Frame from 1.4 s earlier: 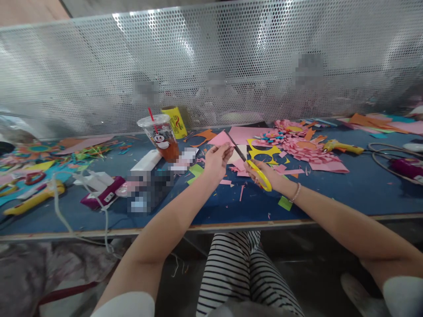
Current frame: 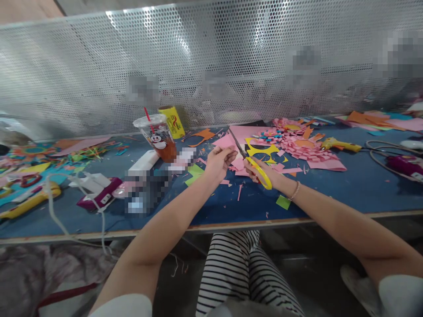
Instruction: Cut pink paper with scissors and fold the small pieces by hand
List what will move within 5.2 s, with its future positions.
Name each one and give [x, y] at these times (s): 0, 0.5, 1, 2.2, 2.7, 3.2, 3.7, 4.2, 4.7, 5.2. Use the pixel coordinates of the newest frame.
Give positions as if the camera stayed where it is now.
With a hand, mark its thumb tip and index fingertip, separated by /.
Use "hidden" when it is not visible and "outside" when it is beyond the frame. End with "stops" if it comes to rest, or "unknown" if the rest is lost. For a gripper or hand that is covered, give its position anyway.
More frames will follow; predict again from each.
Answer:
yellow and red handled scissors: [249, 160] [250, 161] [248, 162] [250, 160] [250, 158] [267, 147] [269, 143] [271, 144] [269, 143] [267, 145]
small pink paper piece: [225, 142] [224, 142] [224, 142] [227, 143] [228, 143] [239, 155] [245, 154] [245, 157] stops
left hand: [235, 148]/[229, 150] [234, 146]/[229, 149] [233, 147]/[230, 147] [235, 149]/[235, 149] [236, 149]/[234, 150] [238, 158]/[241, 156] [249, 158]/[242, 161] [247, 156]/[242, 159] [240, 151]/[239, 152] [246, 156]/[242, 152]
right hand: [244, 161]/[244, 165] [244, 158]/[244, 165] [244, 161]/[244, 165] [242, 162]/[247, 168] [246, 160]/[252, 165] [246, 156]/[253, 158] [248, 154]/[258, 152] [248, 153]/[258, 152] [247, 157]/[259, 152] [246, 157]/[257, 151]

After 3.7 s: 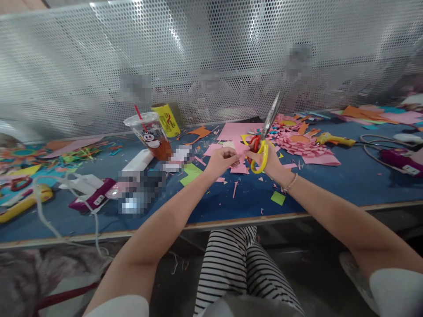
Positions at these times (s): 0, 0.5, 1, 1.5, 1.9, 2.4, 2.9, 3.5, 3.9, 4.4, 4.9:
yellow and red handled scissors: [263, 139] [265, 141] [263, 140] [261, 141] [261, 140] [265, 139] [261, 141] [266, 140] [252, 144] [244, 158] [244, 159]
small pink paper piece: [240, 151] [240, 154] [239, 154] [239, 156] [238, 155] [240, 153] [240, 153] [242, 153] [220, 140] [213, 135] [213, 134]
left hand: [243, 156]/[237, 158] [241, 153]/[237, 157] [234, 148]/[234, 150] [240, 153]/[237, 150] [234, 146]/[233, 153] [246, 160]/[240, 163] [245, 153]/[240, 162] [248, 163]/[241, 162] [232, 146]/[230, 148] [226, 139]/[222, 145] [225, 140]/[221, 145]
right hand: [243, 151]/[253, 149] [243, 150]/[253, 149] [242, 154]/[253, 149] [240, 155]/[251, 148] [241, 154]/[252, 149] [243, 150]/[254, 147] [240, 155]/[248, 146] [243, 149]/[254, 147] [243, 151]/[250, 153] [235, 165]/[240, 165] [236, 159]/[240, 162]

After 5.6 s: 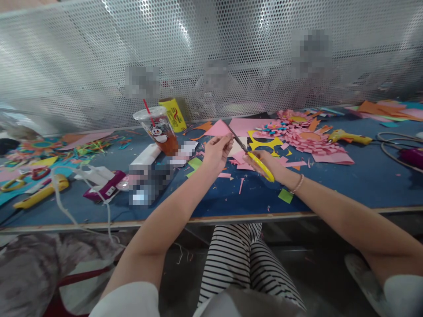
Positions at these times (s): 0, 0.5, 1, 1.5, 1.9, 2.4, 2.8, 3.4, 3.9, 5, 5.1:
yellow and red handled scissors: [250, 153] [251, 154] [253, 154] [253, 154] [253, 153] [253, 153] [254, 153] [261, 141] [288, 153] stops
small pink paper piece: [219, 129] [221, 130] [224, 132] [224, 132] [226, 135] [227, 135] [228, 139] [238, 145] [246, 147] stops
left hand: [232, 135]/[228, 138] [233, 136]/[230, 139] [236, 139]/[235, 140] [235, 139]/[235, 139] [238, 142]/[238, 142] [239, 142]/[238, 142] [242, 146]/[242, 145] [250, 153]/[244, 155] [251, 150]/[249, 159] [239, 142]/[239, 143] [239, 142]/[239, 143]

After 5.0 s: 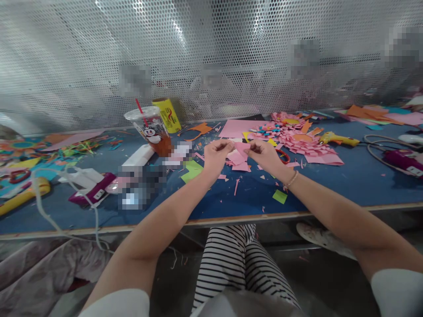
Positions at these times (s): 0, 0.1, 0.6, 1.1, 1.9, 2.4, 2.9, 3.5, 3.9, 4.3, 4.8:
left hand: [234, 143]/[234, 145] [234, 143]/[234, 144] [241, 146]/[237, 148] [244, 149]/[242, 146] [241, 153]/[240, 149] [240, 154]/[240, 153] [238, 153]/[238, 150] [237, 156]/[242, 150] [242, 150]/[239, 147] stops
right hand: [245, 151]/[250, 153] [245, 150]/[250, 152] [246, 150]/[251, 155] [243, 153]/[246, 157] [247, 153]/[242, 146] [244, 154]/[244, 153] [248, 153]/[242, 149] stops

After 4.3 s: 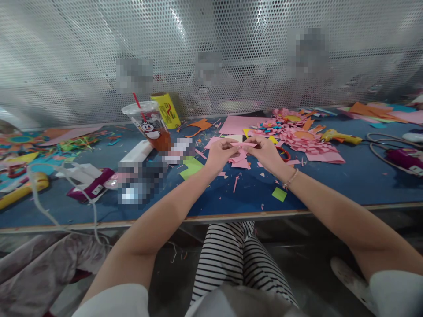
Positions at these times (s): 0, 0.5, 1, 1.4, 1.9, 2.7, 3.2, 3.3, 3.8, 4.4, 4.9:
left hand: [243, 147]/[238, 143] [242, 147]/[237, 142] [242, 148]/[238, 143] [243, 148]/[239, 145] [240, 143]/[238, 143] [239, 144]/[238, 142] [237, 142]/[236, 141] [237, 142]/[236, 141] [236, 141]/[236, 141] [234, 140]/[234, 141] [243, 148]/[241, 149]

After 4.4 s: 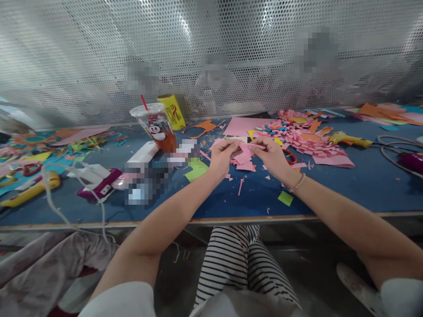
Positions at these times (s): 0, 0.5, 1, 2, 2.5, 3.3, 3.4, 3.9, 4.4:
small pink paper piece: [245, 148] [251, 151] [255, 152] stops
left hand: [240, 143]/[240, 143] [249, 150]/[246, 151] [255, 156]/[249, 156] [256, 157]/[248, 157] [254, 155]/[247, 156] [254, 161]/[248, 155] [254, 161]/[248, 157] [253, 156]/[248, 158] [251, 154]/[249, 157]
right hand: [250, 147]/[250, 147] [253, 147]/[252, 142] [255, 144]/[254, 146] [261, 137]/[253, 146] [253, 146]/[253, 150] [251, 150]/[253, 150] [250, 151]/[251, 149] [252, 149]/[253, 147] [261, 140]/[263, 139]

